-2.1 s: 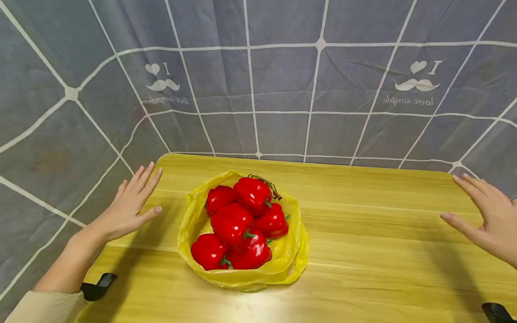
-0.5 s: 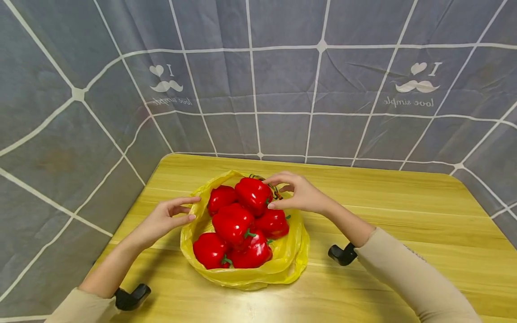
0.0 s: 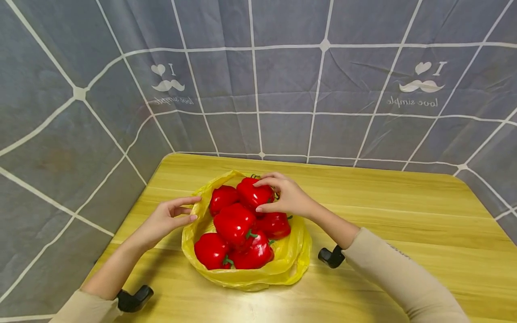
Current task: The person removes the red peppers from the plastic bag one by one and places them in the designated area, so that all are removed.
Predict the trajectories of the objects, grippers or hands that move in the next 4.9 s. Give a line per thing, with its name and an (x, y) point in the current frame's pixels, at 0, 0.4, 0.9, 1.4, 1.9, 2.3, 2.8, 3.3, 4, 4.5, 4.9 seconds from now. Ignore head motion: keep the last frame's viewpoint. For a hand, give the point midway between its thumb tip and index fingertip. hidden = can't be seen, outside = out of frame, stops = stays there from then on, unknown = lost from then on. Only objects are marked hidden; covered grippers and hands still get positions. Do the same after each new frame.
red bell pepper: (255, 194) (255, 194) (256, 191) (268, 178) (292, 171) (316, 171) (327, 180) (325, 188) (323, 183) (319, 176) (317, 173)
right hand: (253, 199) (251, 199) (253, 196) (268, 180) (293, 173) (316, 173) (325, 182) (325, 188) (322, 182) (317, 174) (315, 170)

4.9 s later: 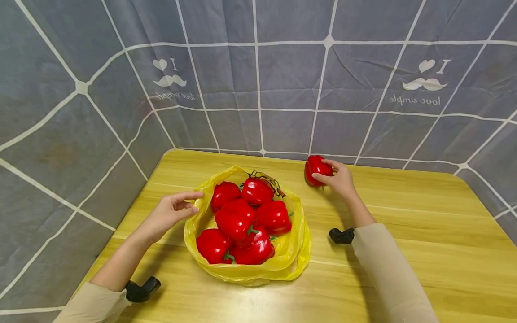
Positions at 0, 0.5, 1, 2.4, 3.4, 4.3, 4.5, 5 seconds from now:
right hand: (316, 167) (314, 163) (314, 162) (297, 183) (243, 223) (237, 224) stops

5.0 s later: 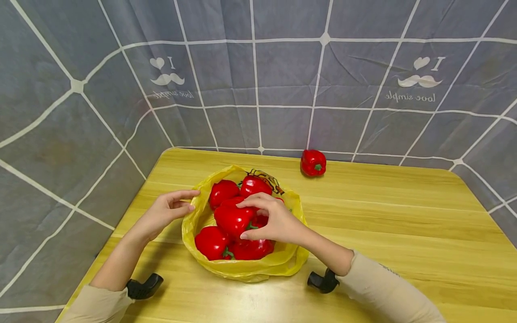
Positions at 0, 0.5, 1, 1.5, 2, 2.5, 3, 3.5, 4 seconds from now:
red bell pepper: (235, 217) (241, 211) (269, 193) (292, 184) (312, 180) (326, 181) (338, 183) (343, 186) (344, 183)
right hand: (236, 222) (244, 213) (273, 194) (296, 185) (316, 180) (329, 180) (340, 182) stops

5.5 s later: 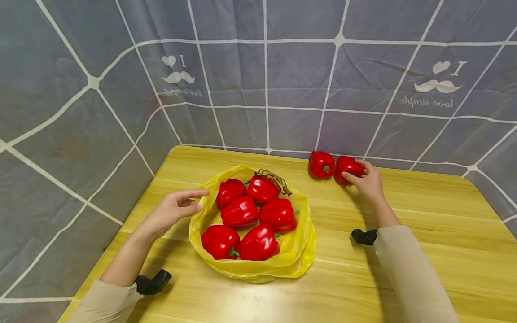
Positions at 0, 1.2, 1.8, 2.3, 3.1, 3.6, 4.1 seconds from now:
right hand: (348, 167) (347, 167) (324, 184) (302, 200) (281, 209) (280, 214) (280, 215)

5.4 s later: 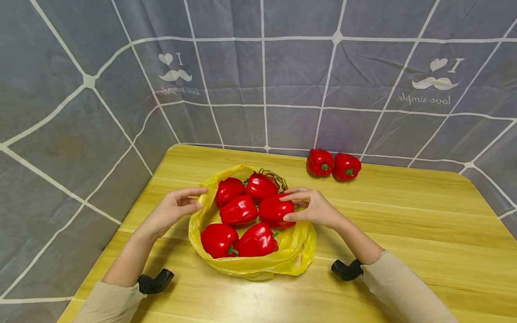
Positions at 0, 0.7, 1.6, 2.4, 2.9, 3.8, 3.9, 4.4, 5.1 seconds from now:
red bell pepper: (276, 211) (277, 208) (289, 197) (307, 191) (322, 182) (353, 177) (357, 178) (376, 180) (387, 189)
right hand: (280, 209) (281, 207) (295, 196) (314, 190) (329, 181) (360, 176) (365, 176) (384, 178) (394, 186)

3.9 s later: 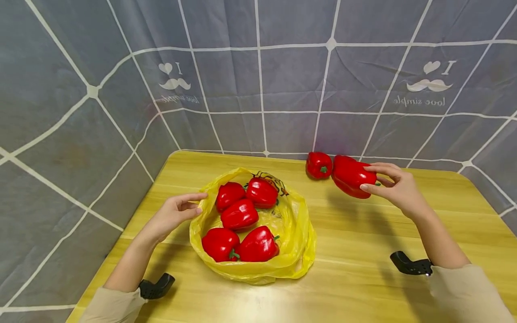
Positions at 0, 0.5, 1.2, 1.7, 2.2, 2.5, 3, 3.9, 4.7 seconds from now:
red bell pepper: (355, 179) (374, 182) (385, 190) (384, 191) (381, 186) (378, 182) (375, 176) (372, 171) (371, 172)
right hand: (362, 177) (381, 180) (392, 187) (386, 185) (384, 180) (381, 176) (377, 170) (372, 164) (379, 159)

